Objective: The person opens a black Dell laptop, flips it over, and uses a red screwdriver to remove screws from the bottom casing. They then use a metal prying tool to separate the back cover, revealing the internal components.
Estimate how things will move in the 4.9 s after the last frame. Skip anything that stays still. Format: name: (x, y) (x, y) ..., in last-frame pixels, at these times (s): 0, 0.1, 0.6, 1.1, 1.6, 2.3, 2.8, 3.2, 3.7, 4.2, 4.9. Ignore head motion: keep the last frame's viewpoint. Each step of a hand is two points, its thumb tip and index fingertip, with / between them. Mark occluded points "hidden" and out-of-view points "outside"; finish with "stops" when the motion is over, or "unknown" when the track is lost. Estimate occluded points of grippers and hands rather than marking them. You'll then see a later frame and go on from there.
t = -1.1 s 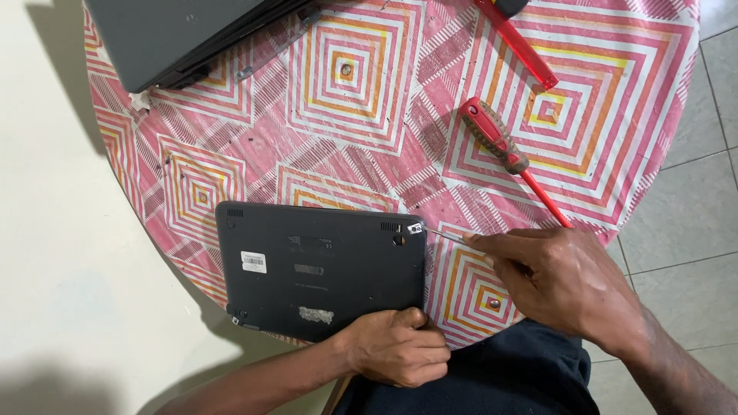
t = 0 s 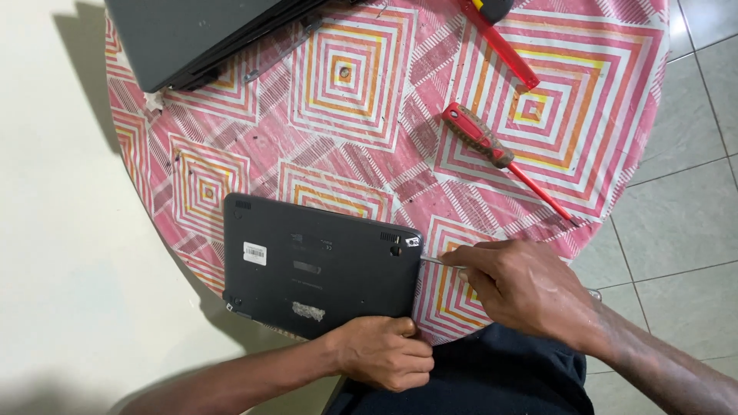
black Dell laptop: (321, 267) (320, 269) (317, 267) (314, 264) (299, 272) (323, 273) (328, 268) (326, 268) stops
black laptop back cover: (321, 267) (320, 269) (317, 267) (314, 264) (299, 272) (323, 273) (328, 268) (326, 268) stops
thin metal prying screwdriver with clear handle: (461, 267) (459, 269) (464, 279) (467, 298) (462, 301) (463, 325) (465, 332) (466, 326) (463, 326) (457, 324) (456, 303)
left hand: (432, 363)/(403, 369) (432, 363)/(404, 369) (437, 345)/(429, 330) (416, 281)/(401, 241) (405, 301)/(405, 294) (435, 384)/(411, 387) (443, 381)/(411, 386) (447, 381)/(420, 383) (445, 382)/(418, 383) (437, 376)/(421, 379) (436, 374)/(417, 381)
right hand: (476, 266)/(444, 259) (472, 273)/(445, 259) (466, 283)/(440, 270) (465, 303)/(443, 284) (462, 305)/(438, 291) (462, 331)/(445, 321) (462, 337)/(440, 328) (467, 331)/(445, 324) (463, 330)/(454, 334) (454, 338)/(429, 315) (460, 307)/(437, 294)

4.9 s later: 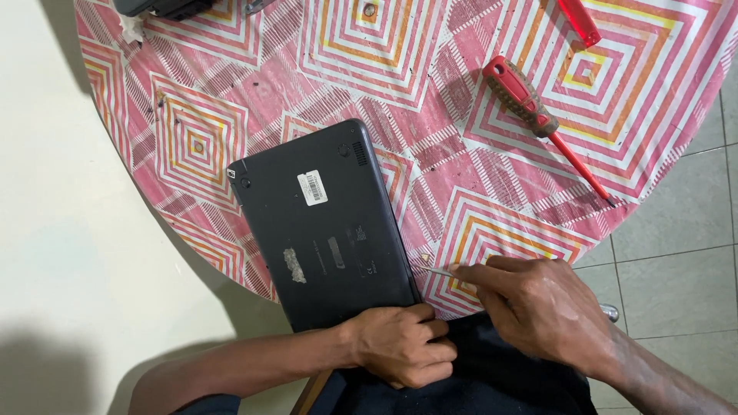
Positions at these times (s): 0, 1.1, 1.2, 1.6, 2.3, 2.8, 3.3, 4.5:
black Dell laptop: (327, 240) (326, 241) (328, 241) (326, 242) (327, 243) (322, 253) (317, 257) (323, 267)
black laptop back cover: (327, 240) (326, 241) (328, 241) (326, 242) (325, 243) (313, 251) (314, 256) outside
thin metal prying screwdriver with clear handle: (479, 282) (478, 276) (481, 271) (479, 275) (462, 230) (454, 159) (443, 203) (443, 203)
left hand: (450, 353)/(428, 359) (445, 350)/(425, 361) (441, 352)/(425, 360) (441, 350)/(425, 360) (441, 354)/(427, 358) (450, 392)/(428, 381) (436, 358)/(418, 380) (275, 287)/(249, 259)
right hand: (480, 286)/(455, 271) (460, 271)/(437, 261) (474, 268)/(450, 257) (456, 269)/(433, 260) (455, 230)/(434, 217) (428, 155)/(423, 134) (359, 232)/(352, 187) outside

